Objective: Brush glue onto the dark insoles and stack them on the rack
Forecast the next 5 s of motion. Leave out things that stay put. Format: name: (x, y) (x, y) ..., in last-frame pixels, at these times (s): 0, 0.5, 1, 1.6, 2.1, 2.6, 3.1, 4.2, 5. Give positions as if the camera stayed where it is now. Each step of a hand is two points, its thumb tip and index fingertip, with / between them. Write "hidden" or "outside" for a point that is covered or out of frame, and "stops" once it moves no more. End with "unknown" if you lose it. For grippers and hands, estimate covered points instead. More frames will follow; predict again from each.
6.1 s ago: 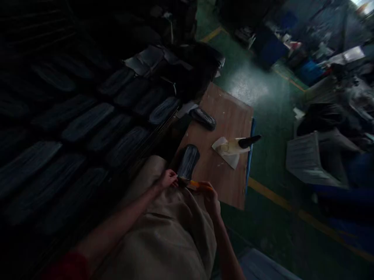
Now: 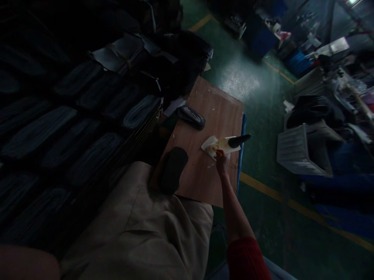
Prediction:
orange-handled glue brush: (219, 152) (222, 157) (212, 159) (197, 163) (189, 160) (188, 158) (177, 192) (177, 175) (190, 159)
right hand: (217, 153)/(215, 151) (222, 159)/(220, 154) unknown

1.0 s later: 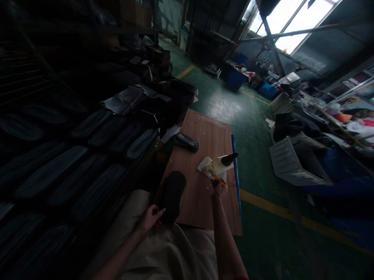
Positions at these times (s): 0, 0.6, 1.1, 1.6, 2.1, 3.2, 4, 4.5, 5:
orange-handled glue brush: (207, 180) (193, 185) (186, 183) (185, 181) (177, 217) (176, 200) (187, 181) (179, 223) (179, 224)

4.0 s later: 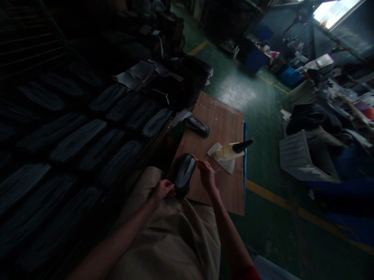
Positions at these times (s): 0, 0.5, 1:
orange-handled glue brush: (200, 163) (192, 197) (192, 198)
right hand: (200, 167)/(196, 163) (195, 201)/(191, 198) (195, 202)/(193, 197)

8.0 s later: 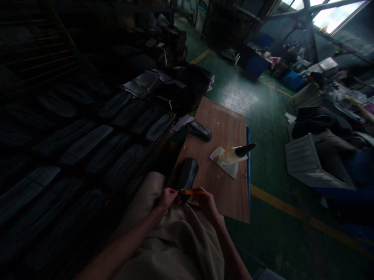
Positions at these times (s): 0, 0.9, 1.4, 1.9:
orange-handled glue brush: (192, 192) (191, 179) (192, 197) (195, 198)
right hand: (195, 194)/(191, 193) (194, 184)/(190, 183) (196, 197)/(193, 196) (201, 197)/(198, 195)

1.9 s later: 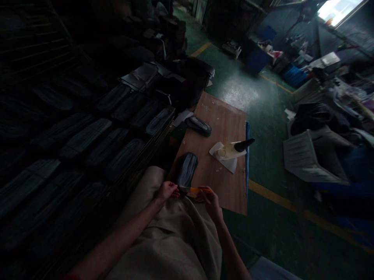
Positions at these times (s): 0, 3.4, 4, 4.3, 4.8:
orange-handled glue brush: (195, 191) (204, 173) (201, 162) (202, 164) (194, 180)
right hand: (201, 190)/(198, 188) (206, 177)/(205, 172) (201, 166)/(197, 162) (202, 167)/(199, 163) (197, 185)/(193, 182)

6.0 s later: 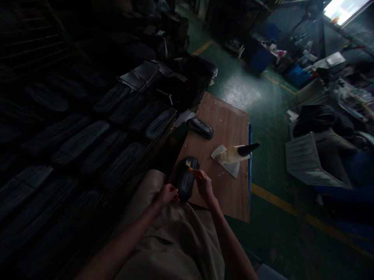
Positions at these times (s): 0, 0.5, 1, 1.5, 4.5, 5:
orange-handled glue brush: (196, 172) (196, 176) (193, 200) (199, 195) hidden hidden
right hand: (196, 176)/(192, 173) (197, 179)/(193, 176) (194, 203)/(191, 200) (204, 196)/(202, 193) unknown

